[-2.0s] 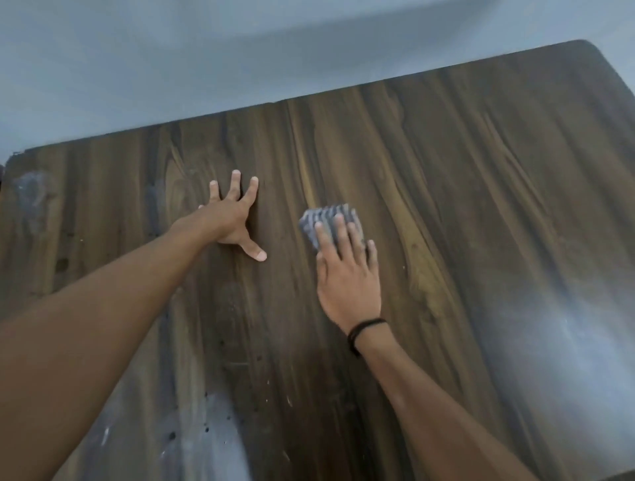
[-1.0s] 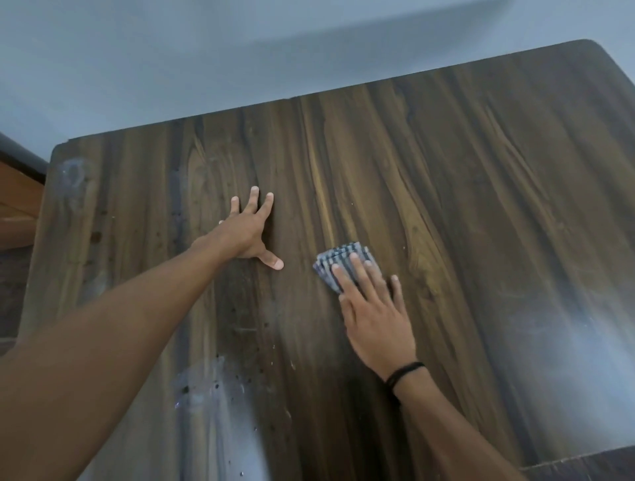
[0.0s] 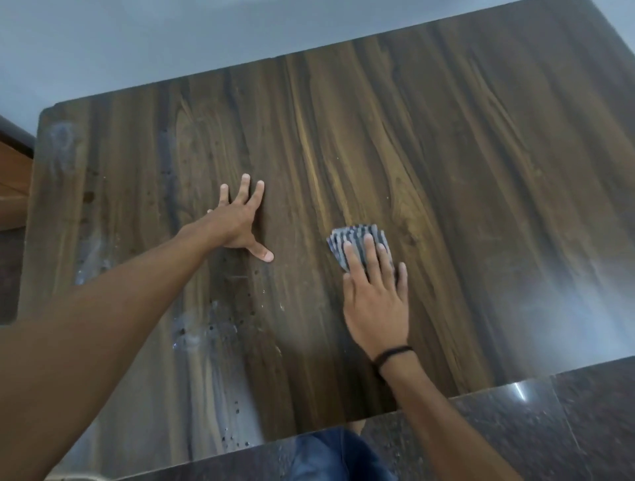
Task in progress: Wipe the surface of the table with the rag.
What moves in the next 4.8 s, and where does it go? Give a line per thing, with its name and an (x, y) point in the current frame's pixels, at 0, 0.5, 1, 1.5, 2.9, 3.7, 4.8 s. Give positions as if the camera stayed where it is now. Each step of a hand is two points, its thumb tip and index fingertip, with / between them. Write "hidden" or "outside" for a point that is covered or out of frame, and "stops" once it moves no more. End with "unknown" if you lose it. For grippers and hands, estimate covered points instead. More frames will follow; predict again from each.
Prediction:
grey striped rag: (358, 246) (367, 288) (342, 307) (382, 332) (319, 329) (297, 225) (286, 125)
left hand: (272, 264)/(260, 184) (272, 264)/(260, 183) (294, 299)/(281, 216) (291, 322)/(281, 233) (251, 291)/(226, 213) (250, 215)/(226, 148) (238, 158)/(209, 93)
right hand: (353, 279)/(357, 246) (369, 322)/(367, 287) (342, 344)/(341, 309) (377, 366)/(382, 329) (322, 371)/(317, 332) (291, 259)/(295, 226) (279, 147)/(283, 121)

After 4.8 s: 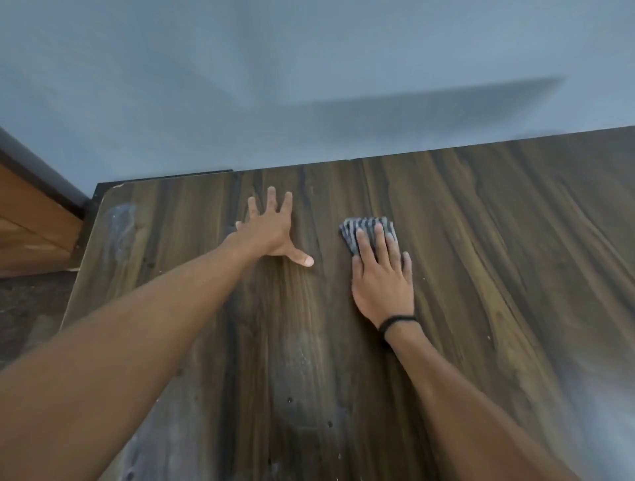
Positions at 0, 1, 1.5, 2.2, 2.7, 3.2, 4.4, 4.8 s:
grey striped rag: (367, 235) (336, 168) (329, 165) (319, 164) (332, 170) (329, 218) (352, 271) (340, 313)
left hand: (311, 266)/(286, 193) (303, 264)/(283, 197) (303, 264)/(283, 196) (302, 264)/(282, 196) (285, 252)/(266, 184) (276, 262)/(259, 196) (287, 312)/(276, 231) (291, 333)/(279, 245)
right hand: (358, 258)/(363, 230) (324, 185)/(330, 163) (324, 182)/(327, 160) (311, 182)/(313, 159) (321, 185)/(328, 164) (322, 240)/(327, 211) (342, 300)/(350, 269) (331, 348)/(337, 312)

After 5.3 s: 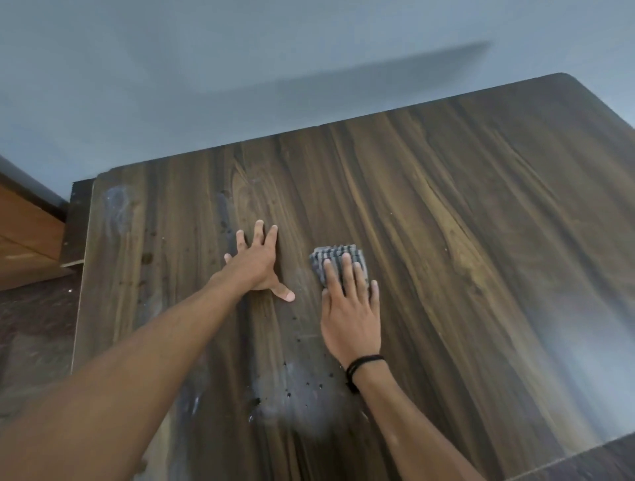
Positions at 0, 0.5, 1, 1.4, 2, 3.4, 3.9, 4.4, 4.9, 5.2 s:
grey striped rag: (338, 265) (356, 287) (357, 339) (373, 350) (379, 388) (383, 416) (355, 399) (312, 361) (319, 300) (311, 278)
left hand: (292, 303)/(272, 226) (299, 314)/(276, 239) (295, 335)/(275, 254) (297, 336)/(273, 260) (299, 351)/(278, 264) (294, 350)/(277, 261) (263, 306)/(239, 229) (259, 303)/(235, 230) (258, 300)/(235, 231) (252, 280)/(227, 215)
right hand: (332, 292)/(335, 263) (352, 317)/(355, 286) (357, 375)/(354, 338) (366, 389)/(368, 351) (374, 432)/(373, 389) (372, 462)/(375, 418) (353, 443)/(355, 400) (311, 403)/(308, 363) (309, 331)/(315, 298) (300, 305)/(306, 276)

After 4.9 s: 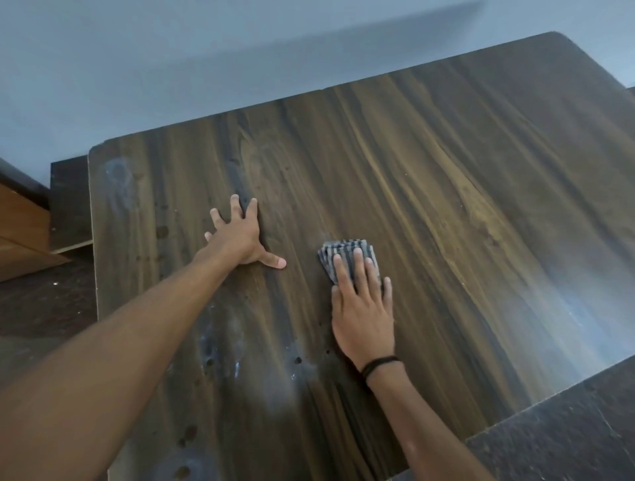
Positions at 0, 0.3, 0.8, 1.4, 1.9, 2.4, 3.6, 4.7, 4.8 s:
grey striped rag: (347, 261) (337, 240) (322, 215) (317, 173) (301, 168) (285, 131) (260, 108) (281, 145) (290, 152)
left hand: (284, 266)/(252, 200) (276, 247)/(242, 184) (259, 228)/(231, 168) (265, 205)/(229, 151) (257, 182)/(223, 132) (256, 184)/(223, 133) (255, 184)/(224, 131) (250, 187)/(223, 135) (243, 192)/(223, 136)
right hand: (340, 292)/(343, 260) (329, 267)/(331, 239) (319, 237)/(320, 210) (314, 193)/(316, 168) (300, 193)/(297, 169) (279, 151)/(280, 128) (259, 124)/(256, 103) (279, 166)/(278, 142) (289, 171)/(289, 148)

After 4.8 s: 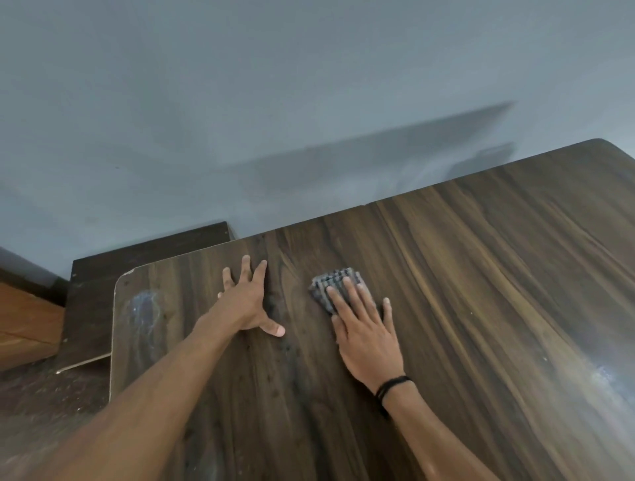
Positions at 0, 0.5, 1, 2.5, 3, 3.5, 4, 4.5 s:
grey striped rag: (337, 288) (348, 346) (350, 393) outside outside outside outside outside
left hand: (282, 331)/(261, 259) (283, 343)/(262, 268) (291, 403)/(273, 307) outside/(289, 376) outside/(288, 375) (306, 459)/(273, 341) (298, 424)/(278, 318) (297, 422)/(278, 316)
right hand: (338, 312)/(336, 282) (351, 378)/(346, 341) (349, 437)/(345, 394) outside outside outside outside outside

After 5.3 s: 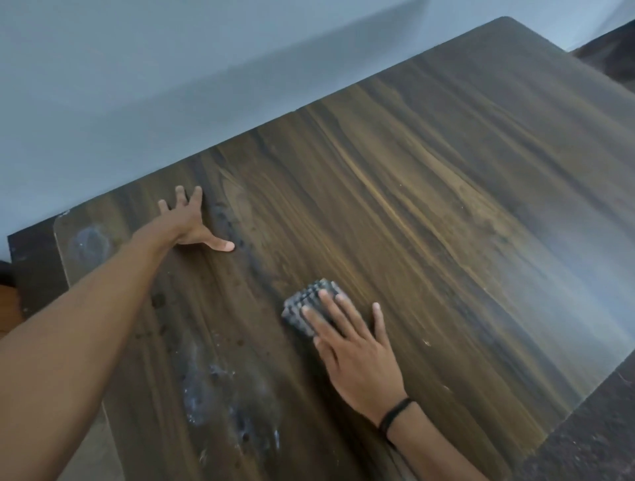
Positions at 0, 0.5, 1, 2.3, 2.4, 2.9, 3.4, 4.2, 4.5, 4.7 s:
grey striped rag: (313, 305) (273, 247) (269, 210) (212, 154) (217, 151) (249, 199) (268, 225) (203, 170) (199, 172) (214, 201)
left hand: (235, 250)/(195, 189) (232, 246)/(195, 187) (212, 230)/(177, 173) (213, 232)/(177, 173) (213, 231)/(177, 171) (212, 232)/(176, 175) (197, 252)/(164, 190) stops
right hand: (322, 335)/(312, 303) (277, 273)/(269, 246) (265, 236)/(263, 209) (214, 171)/(209, 150) (215, 168)/(211, 147) (251, 224)/(245, 197) (271, 253)/(266, 226) (205, 187)/(203, 165) (200, 192)/(195, 168) (215, 226)/(210, 198)

